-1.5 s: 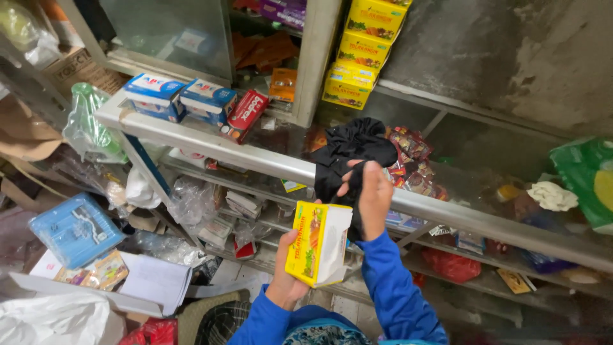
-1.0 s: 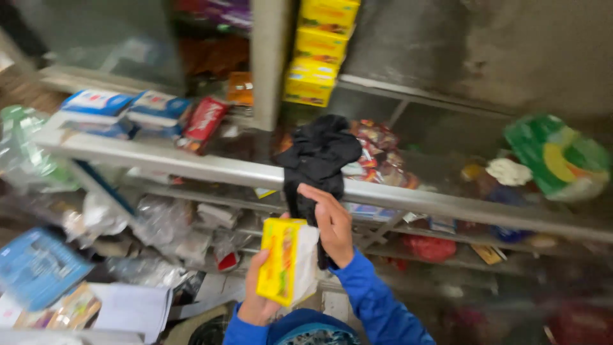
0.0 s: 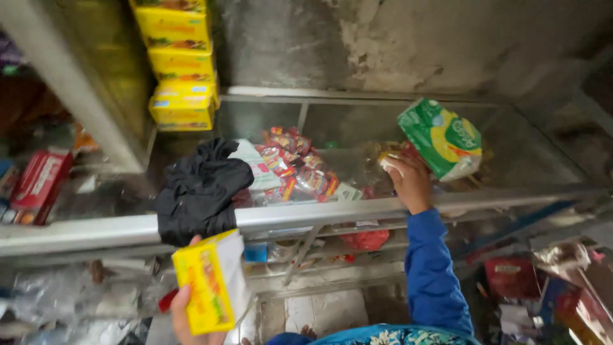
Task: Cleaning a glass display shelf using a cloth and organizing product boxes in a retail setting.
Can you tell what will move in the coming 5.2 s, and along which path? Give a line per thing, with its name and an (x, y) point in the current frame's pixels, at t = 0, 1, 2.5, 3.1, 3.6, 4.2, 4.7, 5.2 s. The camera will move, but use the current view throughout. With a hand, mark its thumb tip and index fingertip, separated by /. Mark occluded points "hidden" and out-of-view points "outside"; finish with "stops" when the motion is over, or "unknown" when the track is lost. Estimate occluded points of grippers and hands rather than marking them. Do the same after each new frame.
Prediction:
yellow Tolak Angin box: (212, 283) (260, 253) (215, 278) (229, 294) (216, 288) (231, 327) (233, 323) (210, 312)
crumpled white tissue: (389, 164) (228, 323) (229, 258) (224, 237) (207, 333) (177, 300) (206, 302) (215, 251)
left hand: (187, 285)/(196, 245) (227, 256)/(231, 229) (174, 274)/(208, 240) (202, 287)/(225, 251) (196, 285)/(219, 244) (210, 311)/(238, 267) (214, 306)/(245, 288) (178, 311)/(189, 255)
right hand: (385, 168)/(382, 157) (262, 319)/(239, 310) (260, 262)/(250, 245) (251, 243)/(238, 230) (231, 338)/(205, 314) (232, 294)/(204, 278) (236, 294)/(229, 294) (223, 301)/(227, 255)

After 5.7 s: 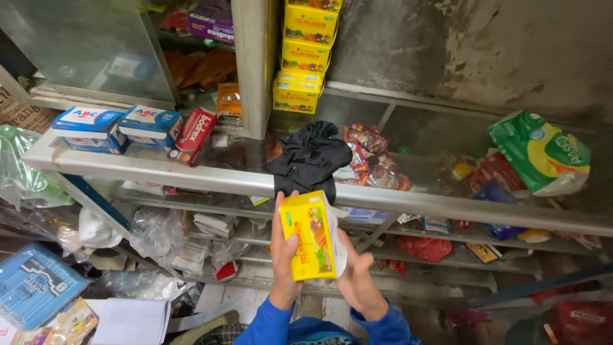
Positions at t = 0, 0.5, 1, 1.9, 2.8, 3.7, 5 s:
yellow Tolak Angin box: (310, 236) (374, 200) (364, 208) (372, 206) (313, 220) (308, 217) (333, 231)
crumpled white tissue: (337, 240) (339, 238) (329, 235) (339, 235) (326, 257) (328, 252) (366, 240)
left hand: (298, 236)/(285, 195) (337, 248)/(333, 225) (330, 238)/(324, 231) (331, 242)/(342, 234) (287, 226)/(286, 197) (280, 215)/(337, 200) (301, 235)/(312, 194)
right hand: (356, 252)/(322, 225) (389, 228)/(378, 198) (383, 232)/(349, 203) (392, 232)/(368, 198) (337, 279)/(322, 258) (338, 275)/(332, 251) (352, 251)/(357, 224)

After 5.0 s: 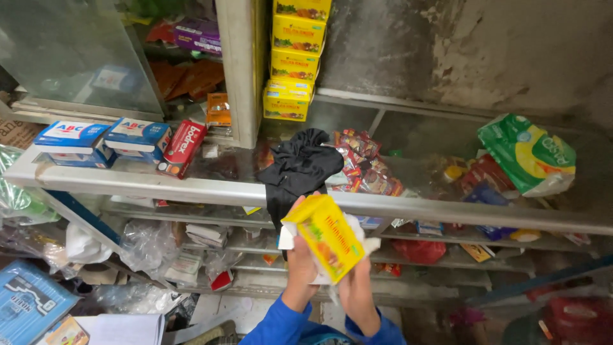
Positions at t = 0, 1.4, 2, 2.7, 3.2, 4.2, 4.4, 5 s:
yellow Tolak Angin box: (326, 237) (304, 236) (330, 189) (366, 145) (373, 116) (394, 29) (424, 6) outside
crumpled white tissue: (359, 244) (322, 220) (363, 223) (400, 170) (379, 175) (406, 102) (430, 84) (428, 54)
left hand: (294, 243)/(304, 200) (299, 236)/(288, 200) (299, 192)/(291, 184) (346, 143)/(333, 117) (373, 138)/(350, 110) (380, 59)/(344, 15) (334, 3)/outside outside
right hand: (346, 255)/(350, 228) (328, 239)/(326, 202) (343, 230)/(375, 186) (399, 153)/(393, 132) (373, 152)/(364, 144) (420, 40)/(396, 62) (455, 20)/(425, 36) outside/(420, 6)

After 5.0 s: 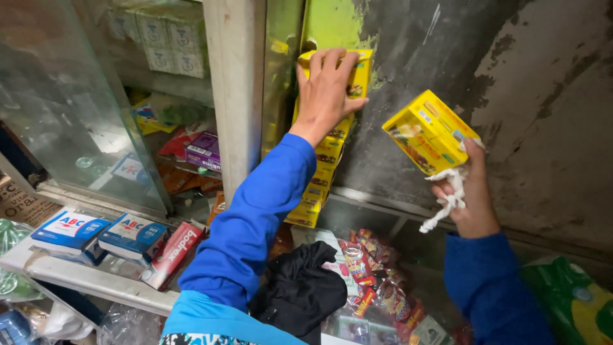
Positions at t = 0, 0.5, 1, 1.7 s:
yellow Tolak Angin box: (431, 133) (408, 146) (413, 224) (392, 240)
crumpled white tissue: (449, 192) (433, 191) (453, 254) (362, 124)
yellow Tolak Angin box: (337, 77) (351, 73) (347, 129) (309, 237)
left hand: (365, 103)/(357, 58) (378, 107)/(371, 53) (371, 167)/(357, 117) (331, 275)/(316, 232)
right hand: (468, 139)/(442, 141) (440, 145)/(417, 146) (435, 217)/(424, 221) (347, 137)/(359, 93)

